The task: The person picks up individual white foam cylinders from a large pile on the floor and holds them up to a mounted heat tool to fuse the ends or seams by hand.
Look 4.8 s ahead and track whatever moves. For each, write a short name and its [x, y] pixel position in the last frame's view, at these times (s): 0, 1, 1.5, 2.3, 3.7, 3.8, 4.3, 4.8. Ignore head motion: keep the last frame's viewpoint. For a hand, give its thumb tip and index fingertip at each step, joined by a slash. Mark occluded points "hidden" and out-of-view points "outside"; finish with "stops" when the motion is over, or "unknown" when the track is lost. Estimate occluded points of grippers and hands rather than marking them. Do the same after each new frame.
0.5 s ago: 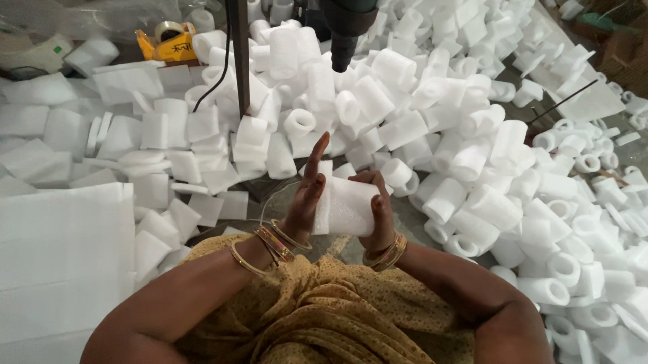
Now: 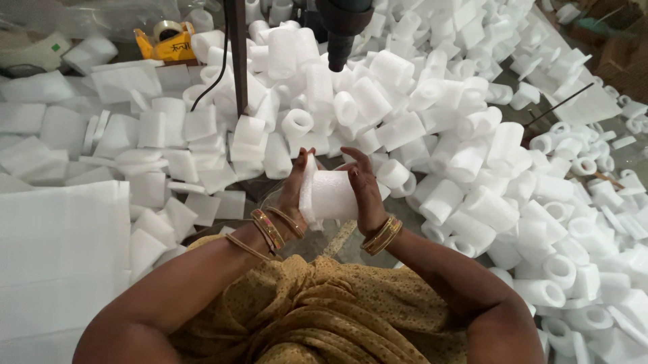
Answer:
white foam cylinder with square end piece: [329, 195] [330, 185] [330, 187] [321, 234] hidden hidden hidden hidden
hollow white foam cylinder: hidden hidden hidden hidden [372, 191] [365, 197] [326, 168] [325, 183]
flat white foam square: hidden hidden hidden hidden hidden hidden [273, 194] [294, 213]
left hand: [312, 151]/[323, 144] [316, 168]/[329, 152] [313, 182]/[326, 125] [286, 171]/[287, 153] [211, 255]/[214, 238] [213, 245]/[218, 227] [267, 171]/[270, 146] [290, 173]/[301, 175]
right hand: [353, 167]/[344, 148] [348, 211]/[350, 158] [341, 218]/[349, 164] [346, 219]/[343, 210] [372, 188]/[374, 195] [366, 191]/[369, 195] [332, 183]/[342, 144] [335, 218]/[337, 148]

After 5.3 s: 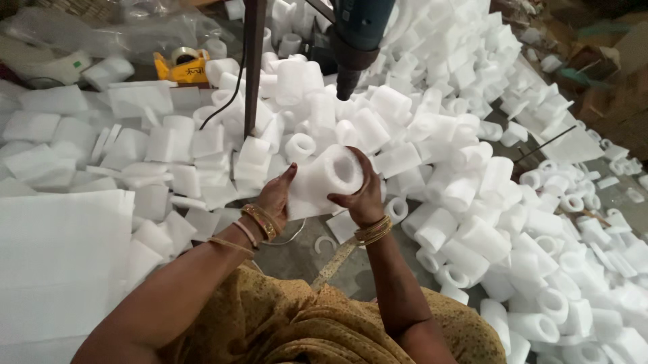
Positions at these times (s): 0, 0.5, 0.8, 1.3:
hollow white foam cylinder: [333, 176] [329, 165] [329, 155] [334, 124]
flat white foam square: [305, 199] [308, 186] [312, 178] [307, 142]
left hand: [293, 164]/[306, 172] [291, 151]/[307, 153] [295, 147]/[309, 146] [282, 113]/[319, 115]
right hand: [323, 198]/[346, 149] [315, 182]/[342, 142] [318, 174]/[341, 130] [328, 136]/[349, 95]

